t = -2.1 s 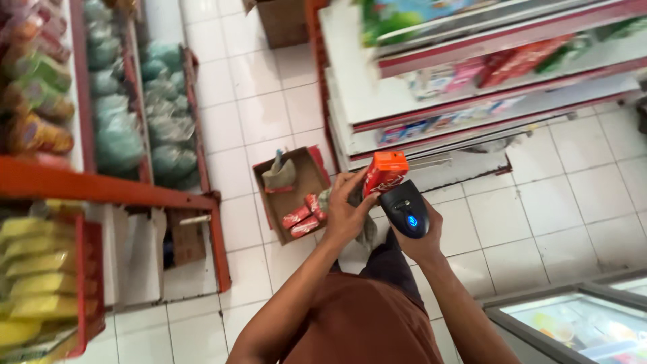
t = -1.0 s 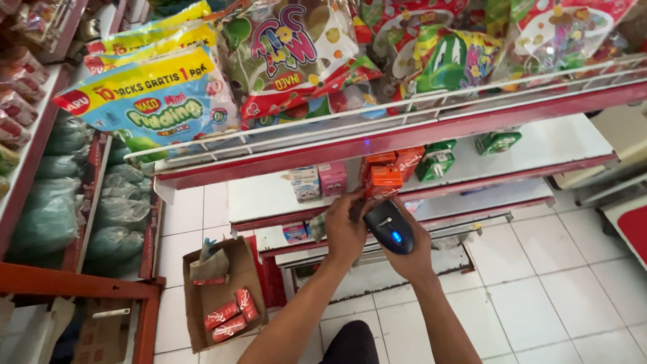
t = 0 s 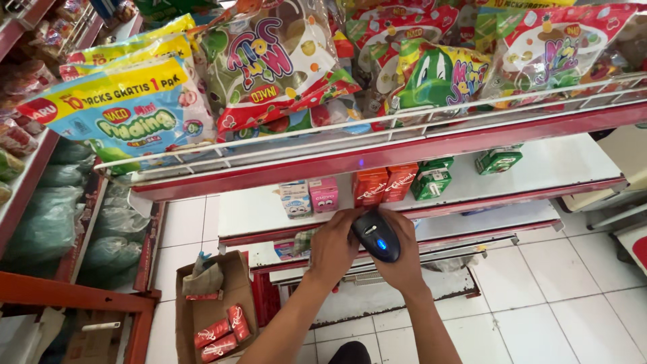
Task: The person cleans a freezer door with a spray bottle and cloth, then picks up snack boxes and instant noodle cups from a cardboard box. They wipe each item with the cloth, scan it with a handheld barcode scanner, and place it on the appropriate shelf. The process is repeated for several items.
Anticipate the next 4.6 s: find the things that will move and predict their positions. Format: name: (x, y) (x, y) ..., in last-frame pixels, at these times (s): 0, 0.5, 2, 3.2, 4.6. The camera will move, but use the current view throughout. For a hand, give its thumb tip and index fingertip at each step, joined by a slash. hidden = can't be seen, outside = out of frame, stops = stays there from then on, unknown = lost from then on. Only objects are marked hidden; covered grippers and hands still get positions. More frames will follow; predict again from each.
black handheld barcode scanner: (376, 236) (378, 229) (255, 321) (247, 316) (226, 325)
grey-green checked cloth: (303, 243) (305, 243) outside (197, 325) outside
red drink carton with orange top: (212, 333) (212, 333) (212, 333) (212, 333) (77, 360)
left hand: (352, 234)/(362, 211) (360, 231)/(364, 203) (188, 336)/(189, 332) (216, 345)/(211, 326) (63, 347)/(108, 330)
right hand: (370, 245)/(379, 213) (367, 242)/(378, 209) (213, 341)/(222, 337) (220, 325)/(227, 325) outside/(156, 356)

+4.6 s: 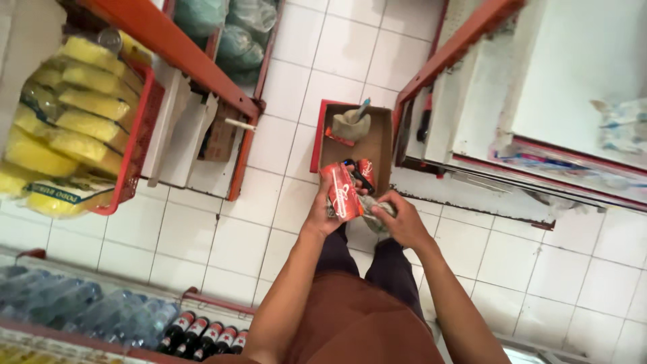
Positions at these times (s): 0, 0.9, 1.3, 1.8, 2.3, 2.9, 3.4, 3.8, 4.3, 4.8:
grey-green checked cloth: (376, 210) (416, 201) (445, 200) (446, 212) (460, 272) (541, 300) outside outside outside outside
red drink carton with orange top: (342, 191) (383, 192) (385, 209) (389, 202) (423, 197) (606, 253) outside outside outside outside
left hand: (324, 173)/(351, 169) (371, 170)/(397, 170) (391, 196)/(393, 182) (384, 178)/(401, 183) (414, 180)/(417, 170) (600, 295)/(636, 279) outside outside outside outside
right hand: (375, 210)/(381, 205) (412, 208)/(418, 190) (450, 210)/(462, 191) (450, 221)/(462, 204) (474, 239)/(473, 239) (604, 266)/(597, 245) outside outside outside outside

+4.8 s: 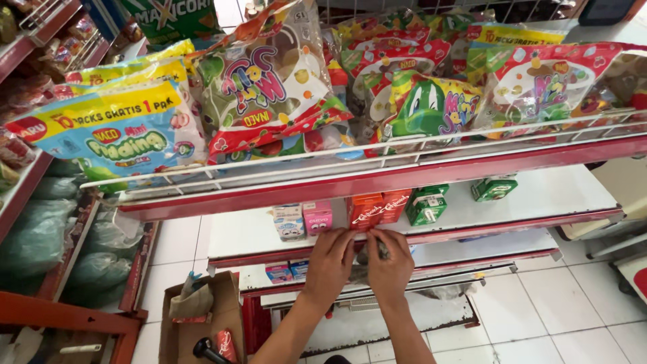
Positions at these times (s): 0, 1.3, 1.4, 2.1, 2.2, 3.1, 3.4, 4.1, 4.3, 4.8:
grey-green checked cloth: (364, 259) (347, 297) (314, 316) outside outside outside (192, 363) (98, 331) (52, 362) (13, 345)
red drink carton with orange top: outside outside outside outside outside outside outside (62, 345) (50, 337) (66, 318)
left hand: (352, 243)/(353, 230) (349, 319)/(343, 275) (315, 332)/(312, 299) outside outside outside outside (53, 363)/(66, 322) (27, 324)/(71, 297) (50, 313)/(87, 298)
right hand: (370, 235)/(374, 231) (356, 269)/(357, 261) (313, 294)/(316, 281) outside outside outside outside/(205, 354) (98, 353)/(98, 326) outside/(44, 361) outside

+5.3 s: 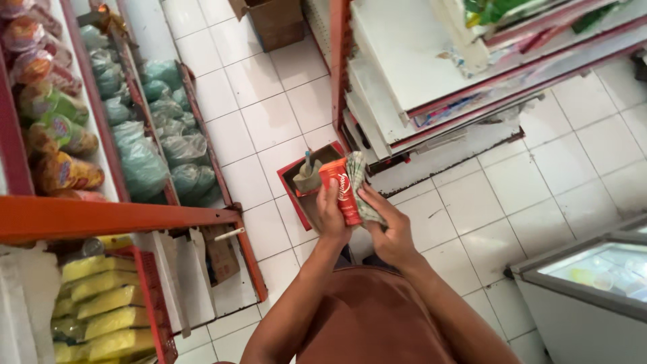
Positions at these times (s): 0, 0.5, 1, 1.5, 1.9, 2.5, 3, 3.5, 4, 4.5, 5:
grey-green checked cloth: (363, 189) (496, 183) (618, 110) (598, 67) (580, 63) (580, 56) (580, 57) (563, 86) (408, 186) (354, 201) (333, 200)
red drink carton with orange top: (342, 191) (479, 155) (631, 72) (621, 31) (606, 15) (591, 14) (583, 13) (583, 13) hidden hidden hidden
left hand: (331, 181)/(342, 171) (483, 164)/(470, 139) (614, 99)/(606, 73) (605, 76)/(598, 39) (601, 66)/(609, 33) (573, 73)/(592, 31) (570, 71)/(579, 33) (562, 98)/(562, 69) (400, 193)/(388, 187) (338, 210)/(329, 204) (315, 200)/(313, 199)
right hand: (374, 218)/(363, 192) (482, 185)/(497, 167) (619, 91)/(641, 71) (614, 48)/(618, 36) (597, 40)/(609, 18) (591, 37)/(594, 30) (593, 38)/(596, 25) (569, 72)/(575, 64) (420, 180)/(418, 172) (363, 198)/(367, 191) (340, 198)/(344, 192)

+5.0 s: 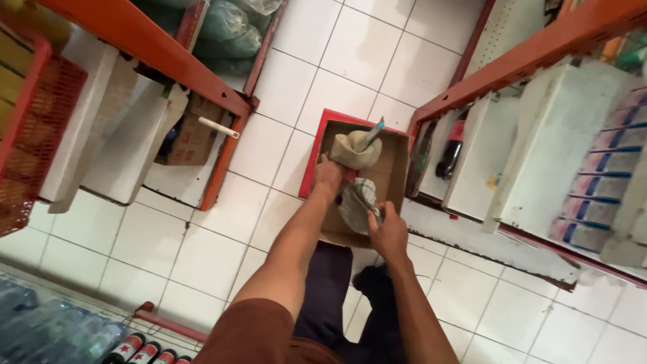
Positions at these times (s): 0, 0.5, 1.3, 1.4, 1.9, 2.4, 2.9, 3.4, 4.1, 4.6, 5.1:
black handheld barcode scanner: (355, 207) (355, 207) (355, 207) (355, 207) (355, 207) (349, 205) (354, 204) (391, 243) (444, 270) (412, 299) (388, 329)
grey-green checked cloth: (359, 204) (391, 207) (398, 207) (387, 207) (334, 219) (309, 230) (308, 203) stops
red drink carton with orange top: (340, 170) (352, 190) (379, 205) (380, 203) (311, 195) (318, 203) (323, 211) (331, 248) (370, 270) (337, 257) (353, 273)
left hand: (335, 173)/(333, 171) (352, 201)/(336, 190) (367, 222)/(381, 218) (361, 226)/(380, 216) (309, 212)/(310, 200) (323, 215)/(319, 207) (325, 222)/(319, 211) (307, 246)/(340, 219) (367, 273)/(383, 241) (311, 213)/(379, 239) (346, 235)/(378, 253)
right hand: (369, 211)/(379, 207) (399, 220)/(408, 220) (398, 263)/(398, 256) (388, 277)/(391, 265) (347, 249)/(347, 224) (351, 232)/(365, 215) (359, 220)/(363, 223) (366, 263)/(370, 244) (415, 305)/(419, 272) (390, 351)/(408, 343) outside

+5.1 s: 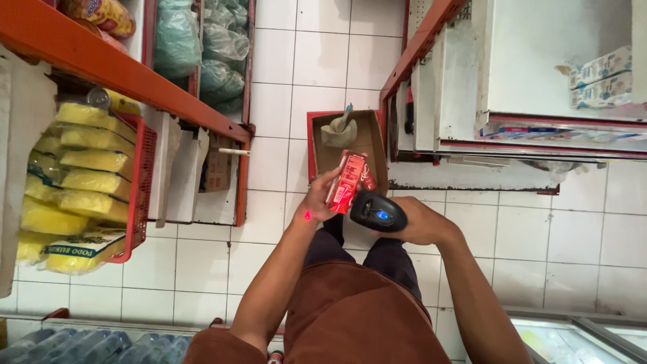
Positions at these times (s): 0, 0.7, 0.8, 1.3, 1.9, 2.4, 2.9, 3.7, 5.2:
black handheld barcode scanner: (378, 211) (401, 214) (419, 200) (583, 204) outside outside outside outside (401, 181)
red drink carton with orange top: (347, 183) (364, 185) (378, 189) (537, 217) outside outside outside outside hidden
left hand: (338, 166)/(359, 171) (358, 178)/(376, 175) (376, 190)/(388, 169) (516, 211)/(532, 194) outside outside outside outside (376, 183)/(370, 178)
right hand: (376, 236)/(377, 216) (396, 238)/(397, 216) (406, 224)/(413, 206) (550, 205)/(553, 196) (619, 209)/(635, 201) outside outside outside (393, 189)/(393, 188)

